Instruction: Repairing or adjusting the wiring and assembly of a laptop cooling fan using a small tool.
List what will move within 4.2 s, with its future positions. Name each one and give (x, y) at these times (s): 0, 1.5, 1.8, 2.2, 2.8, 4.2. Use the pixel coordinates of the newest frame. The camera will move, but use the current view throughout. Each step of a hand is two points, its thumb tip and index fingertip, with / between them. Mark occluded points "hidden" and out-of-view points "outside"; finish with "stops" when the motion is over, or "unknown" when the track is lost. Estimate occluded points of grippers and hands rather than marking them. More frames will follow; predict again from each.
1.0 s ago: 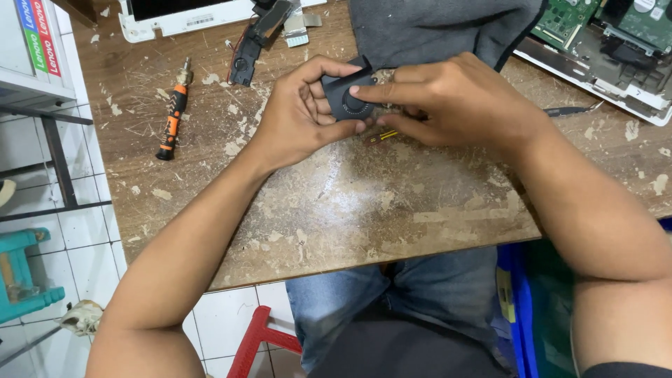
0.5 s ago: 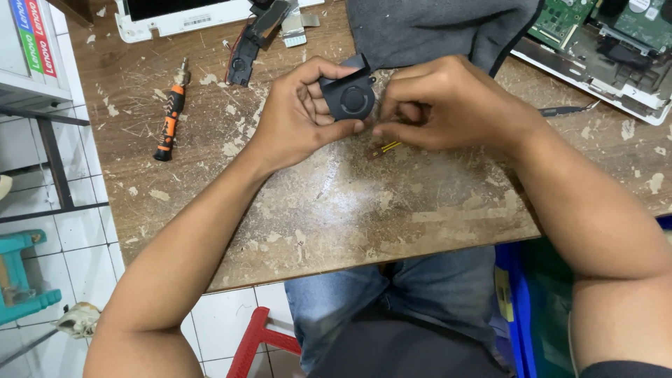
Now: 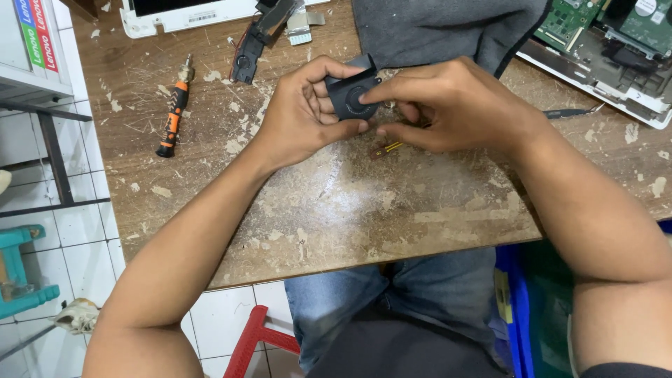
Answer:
left hand: (370, 132)/(364, 81) (368, 131)/(361, 82) (369, 130)/(363, 83) (368, 131)/(362, 83) (368, 129)/(360, 80) (357, 116)/(362, 80)
right hand: (384, 129)/(365, 101) (383, 126)/(364, 105) (382, 128)/(351, 99) (386, 131)/(361, 98) (380, 133)/(413, 136) (382, 104)/(395, 106)

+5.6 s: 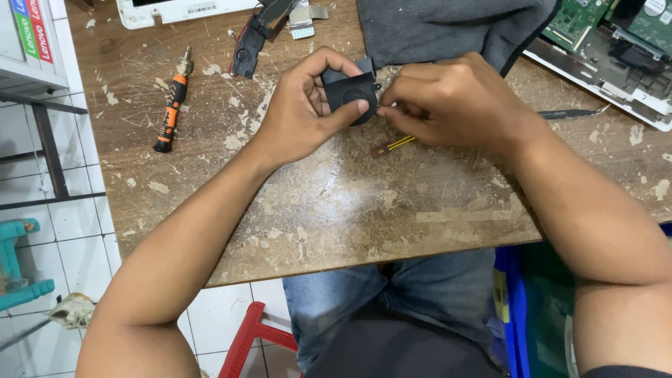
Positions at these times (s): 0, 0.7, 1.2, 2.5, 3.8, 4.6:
left hand: (367, 107)/(358, 80) (363, 99)/(362, 81) (344, 86)/(365, 76) (344, 90)/(365, 70) stops
right hand: (384, 107)/(392, 108) (384, 102)/(389, 103) (385, 122)/(357, 94) (384, 123)/(401, 119) (380, 125)/(425, 125) (380, 123)/(417, 121)

